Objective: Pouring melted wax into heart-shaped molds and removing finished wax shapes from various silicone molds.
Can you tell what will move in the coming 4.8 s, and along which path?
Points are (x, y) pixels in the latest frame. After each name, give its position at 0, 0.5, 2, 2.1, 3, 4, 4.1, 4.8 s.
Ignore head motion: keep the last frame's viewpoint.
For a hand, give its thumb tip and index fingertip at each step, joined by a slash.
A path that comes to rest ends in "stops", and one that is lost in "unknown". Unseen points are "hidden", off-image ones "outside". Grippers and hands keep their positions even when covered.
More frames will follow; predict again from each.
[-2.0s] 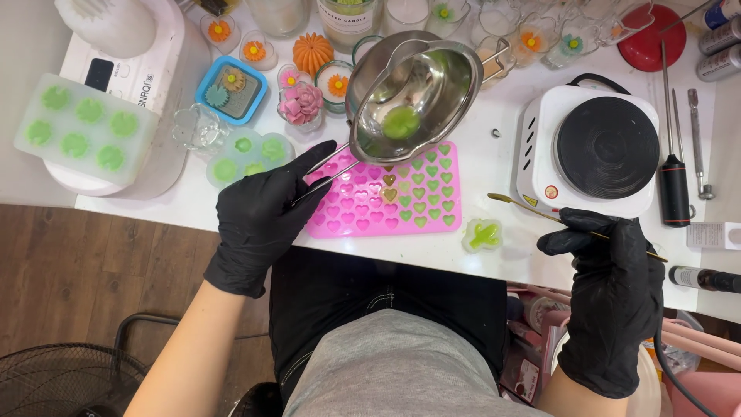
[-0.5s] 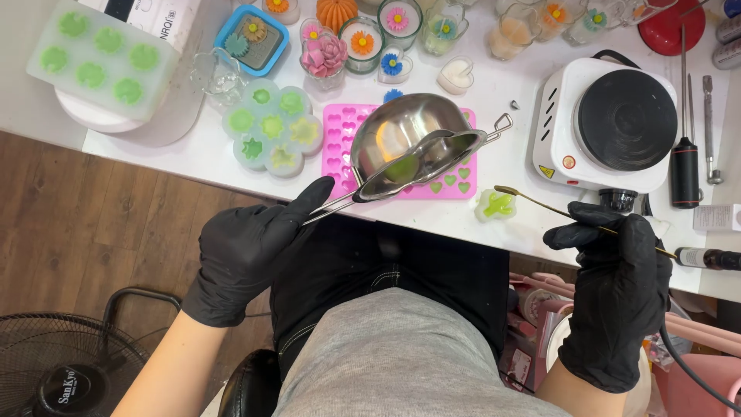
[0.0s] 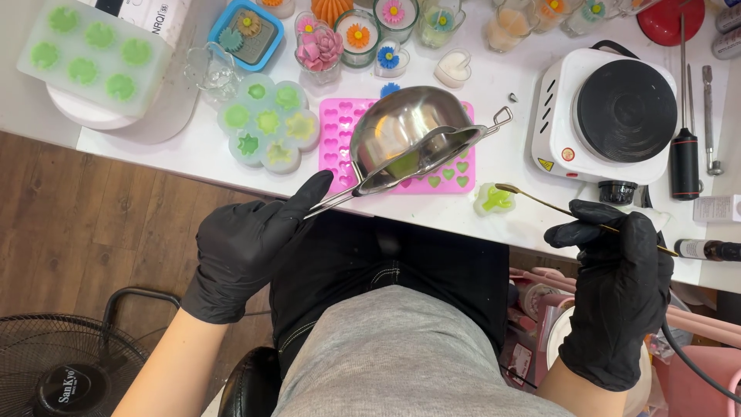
steel melting pot with wire handle: (413, 138) (417, 137) (415, 133) (415, 132) (403, 126) (515, 157) (520, 160) (536, 161)
long gold spoon: (585, 219) (584, 222) (582, 221) (582, 221) (584, 223) (619, 245) (615, 245) (608, 247)
left hand: (304, 210)/(321, 172) (303, 208)/(323, 173) (304, 204)/(318, 169) (304, 204)/(318, 169) (313, 207)/(315, 163) (393, 218)/(417, 177) (402, 217)/(426, 180) (395, 202)/(440, 176)
right hand: (641, 222)/(581, 217) (640, 233)/(584, 219) (634, 231)/(581, 218) (635, 227)/(580, 219) (633, 236)/(586, 223) (690, 267)/(625, 248) (688, 272)/(622, 247) (676, 265)/(613, 246)

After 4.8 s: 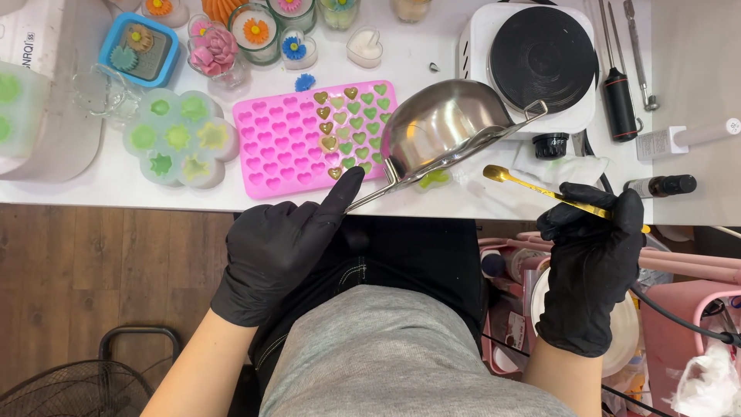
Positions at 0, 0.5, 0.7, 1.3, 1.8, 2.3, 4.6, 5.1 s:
steel melting pot with wire handle: (448, 130) (452, 129) (456, 133) (459, 128) (456, 117) (452, 111) (622, 42) (622, 42)
long gold spoon: (564, 199) (564, 199) (564, 199) (564, 198) (563, 198) (514, 194) (649, 76) (649, 76)
left hand: (317, 201)/(350, 166) (318, 202)/(355, 168) (315, 205)/(358, 168) (314, 204)/(359, 165) (336, 201)/(352, 160) (345, 198)/(353, 155) (329, 150)/(367, 159) (318, 148)/(359, 162)
right hand: (630, 207)/(570, 197) (629, 206)/(568, 194) (632, 202)/(567, 195) (632, 200)/(566, 194) (631, 199)/(567, 194) (574, 188)/(521, 185) (680, 177)/(691, 156) (602, 205)/(617, 181)

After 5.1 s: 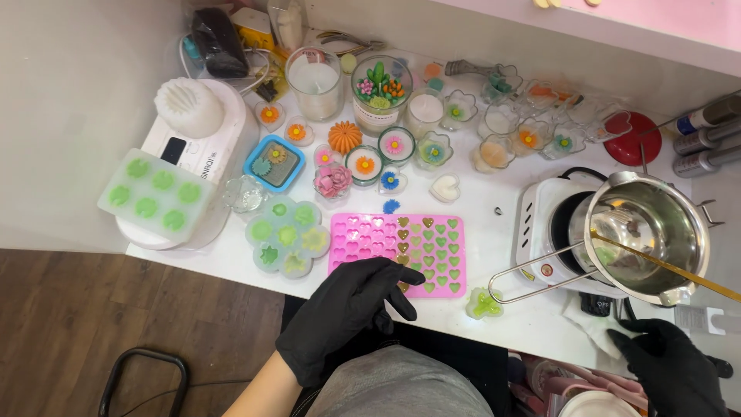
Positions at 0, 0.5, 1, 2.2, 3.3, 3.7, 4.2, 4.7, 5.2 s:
steel melting pot with wire handle: (640, 237) (640, 237) (640, 237) (640, 237) (640, 237) (622, 236) (635, 232) (640, 234) (655, 235)
long gold spoon: (665, 264) (665, 264) (665, 264) (591, 203) (548, 207) (520, 201) (536, 214) (522, 212) (500, 201)
white paper tissue: (597, 327) (636, 331) (606, 336) hidden outside (652, 192) (590, 229) (595, 264) (617, 273)
left hand: (397, 274)/(421, 284) (413, 275)/(441, 272) (669, 251)/(703, 226) (625, 221)/(615, 202) (554, 222)/(534, 222) (489, 235)/(505, 257) (502, 243)/(511, 262) (495, 249)/(505, 264) (482, 244)/(503, 269)
right hand: (620, 343)/(635, 322) (648, 343)/(668, 327) (618, 341)/(649, 327) (618, 325)/(650, 297) outside (666, 225)/(667, 196) (599, 219)/(572, 207) (608, 254)/(592, 247) (615, 250)/(593, 246)

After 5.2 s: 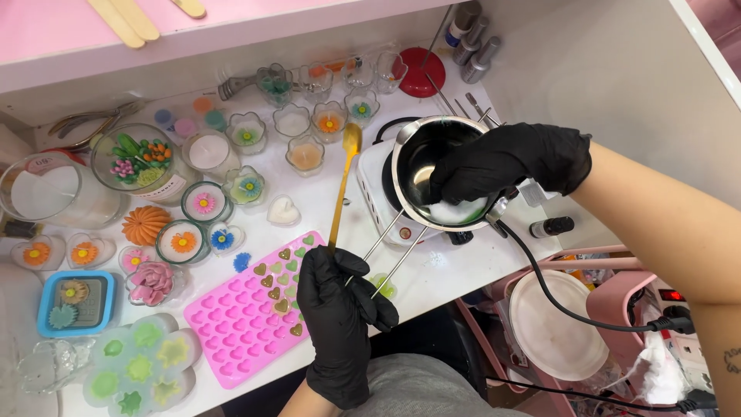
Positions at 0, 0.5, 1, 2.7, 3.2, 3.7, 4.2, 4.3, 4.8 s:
long gold spoon: (340, 197) (341, 193) (376, 186) (354, 215) stops
white paper tissue: (454, 210) (528, 209) (469, 265) (459, 273) stops
flower-shaped glass cup: (276, 83) (276, 83) (276, 83) (275, 82) (407, 138) (504, 163) (494, 150) (493, 162) (497, 143)
teal wax pieces: (276, 86) (276, 86) (276, 86) hidden (417, 141) (504, 165) (498, 151) (495, 164) (497, 165)
left hand: (320, 260)/(354, 267) (311, 254)/(344, 261) (324, 238)/(338, 216) (273, 85)/(270, 40) (428, 173)/(392, 120) (448, 206)/(434, 150) (464, 209)/(463, 121) (484, 216)/(484, 113) (484, 202)/(506, 140)
right hand: (449, 188)/(437, 190) (556, 181)/(521, 181) (475, 262)/(459, 240) unknown

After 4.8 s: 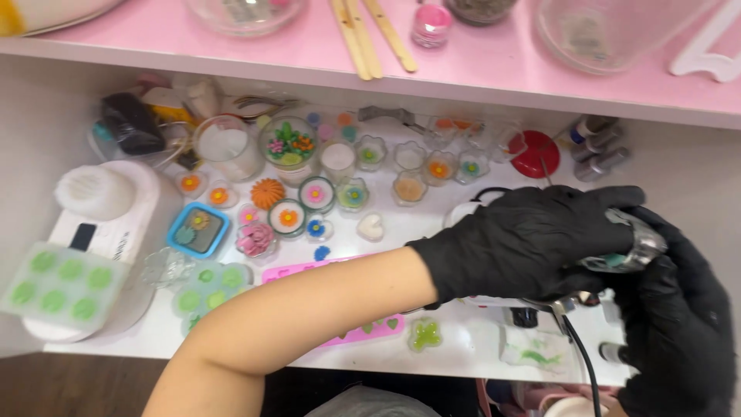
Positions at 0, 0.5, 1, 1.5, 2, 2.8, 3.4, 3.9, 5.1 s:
small cactus mold with green wax: (425, 335) (425, 335) (425, 335) (425, 335) (425, 335) (425, 335) (434, 317) (435, 317) (357, 323)
flower-shaped glass cup: (625, 243) (647, 253) (606, 264) (403, 119) hidden hidden hidden hidden hidden
teal wax pieces: (611, 262) (574, 258) (542, 256) (515, 253) stops
left hand: (592, 290)/(639, 245) (574, 285)/(607, 234) (592, 299)/(634, 227) (409, 140)/(402, 104) (387, 144)/(379, 114) (329, 325)/(336, 304) (420, 343)/(426, 302) (422, 335)/(426, 300) (352, 350)/(343, 312)
right hand: (650, 250)/(628, 215) (677, 263)/(652, 234) (621, 273)/(612, 261) unknown

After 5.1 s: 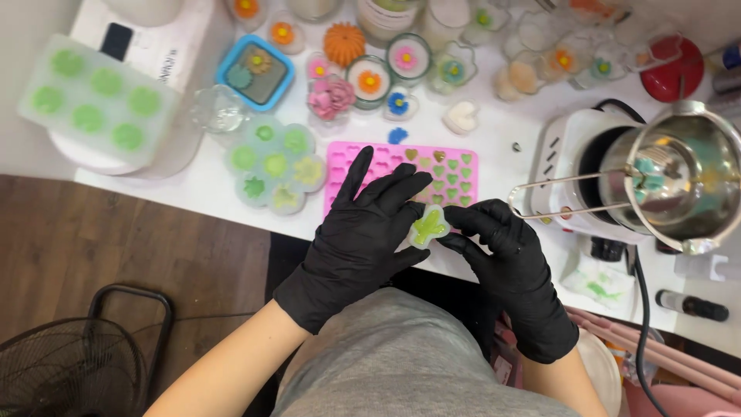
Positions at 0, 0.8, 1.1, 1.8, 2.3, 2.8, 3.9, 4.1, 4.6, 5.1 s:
small cactus mold with green wax: (428, 226) (219, 226) (196, 212) (206, 200) (199, 198) stops
rectangular six-cavity silicone mold: (97, 101) (97, 101) (97, 101) (97, 101) (97, 101) (117, 122) (477, 194) (472, 199) (462, 200) (450, 206)
left hand: (418, 253)/(418, 211) (245, 249)/(216, 210) (221, 235)/(188, 201) (222, 223)/(191, 192) (232, 224)/(185, 187) (227, 224)/(180, 194) (304, 217)/(244, 173) (309, 215)/(242, 171) (319, 203)/(262, 164) (315, 204)/(261, 165)
right hand: (445, 244)/(448, 209) (279, 225)/(256, 198) (254, 213)/(229, 184) (253, 201)/(229, 172) (252, 210)/(218, 167) (158, 193)/(84, 86) (498, 233)/(481, 181) (459, 224)/(465, 199) (484, 231)/(472, 188) (481, 233)/(464, 199)

